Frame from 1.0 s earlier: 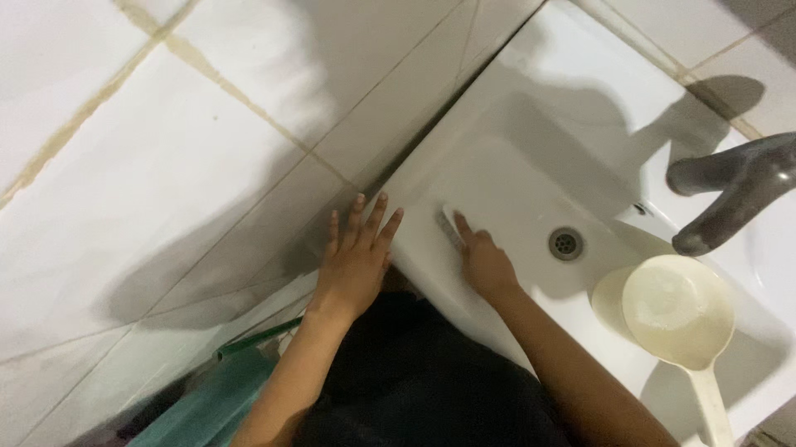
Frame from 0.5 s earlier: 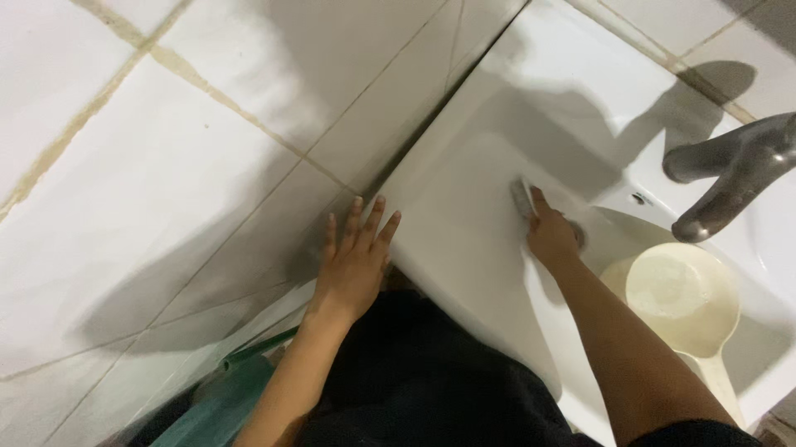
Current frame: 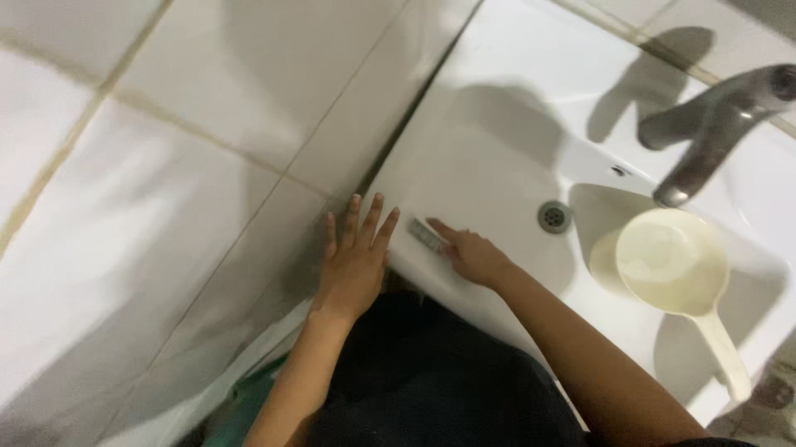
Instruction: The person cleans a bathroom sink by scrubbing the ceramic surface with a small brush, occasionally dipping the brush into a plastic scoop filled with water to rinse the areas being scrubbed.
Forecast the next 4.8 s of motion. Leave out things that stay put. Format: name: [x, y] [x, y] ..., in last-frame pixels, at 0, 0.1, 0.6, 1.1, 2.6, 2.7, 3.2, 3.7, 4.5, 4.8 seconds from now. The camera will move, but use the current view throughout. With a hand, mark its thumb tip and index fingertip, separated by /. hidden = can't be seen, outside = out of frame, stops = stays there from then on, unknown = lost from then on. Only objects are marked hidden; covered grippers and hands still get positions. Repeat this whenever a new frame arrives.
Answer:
small white brush with purple bristles: [435, 242] [452, 259] [488, 278] [499, 301] [731, 370] [724, 362] [704, 329] [671, 306] [651, 285] [637, 275]
cream plastic water scoop: [674, 271] [674, 271] [674, 271] [674, 271] [640, 263] [638, 262] [603, 246] [524, 199] [543, 179] [543, 179]
left hand: [384, 251]/[394, 210] [399, 250]/[407, 209] [424, 243]/[441, 204] [451, 236]/[462, 208] [589, 254]/[582, 239] [585, 254]/[580, 242] [545, 239]/[541, 233] [478, 184]/[473, 169] [732, 114]/[677, 113] outside/[792, 87]
right hand: [446, 245]/[430, 216] [462, 262]/[448, 232] [487, 277]/[489, 252] [500, 304]/[487, 280] [747, 368]/[726, 370] [741, 361]/[721, 364] [722, 325]/[690, 314] [692, 300]/[660, 294] [676, 279]/[642, 267] [661, 268]/[631, 257]

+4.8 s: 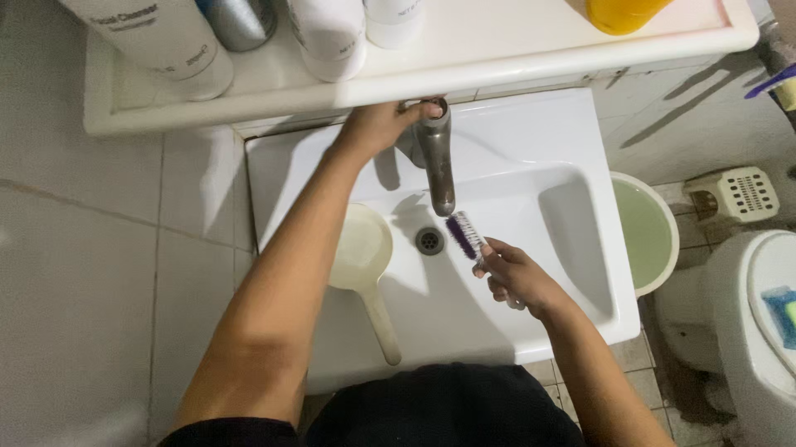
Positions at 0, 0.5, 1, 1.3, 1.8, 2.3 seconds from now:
small white brush with purple bristles: [480, 256] [476, 255] [469, 252] [452, 255] [440, 244] [460, 258]
left hand: [442, 107]/[436, 91] [430, 60]/[421, 45] [444, 110]/[445, 102] [432, 166]/[416, 121] [422, 244]/[425, 240] [445, 225]/[446, 230]
right hand: [482, 245]/[473, 241] [481, 245]/[470, 242] [473, 237]/[461, 260] [457, 243]/[444, 265] [432, 219]/[426, 241] [455, 232]/[440, 232]

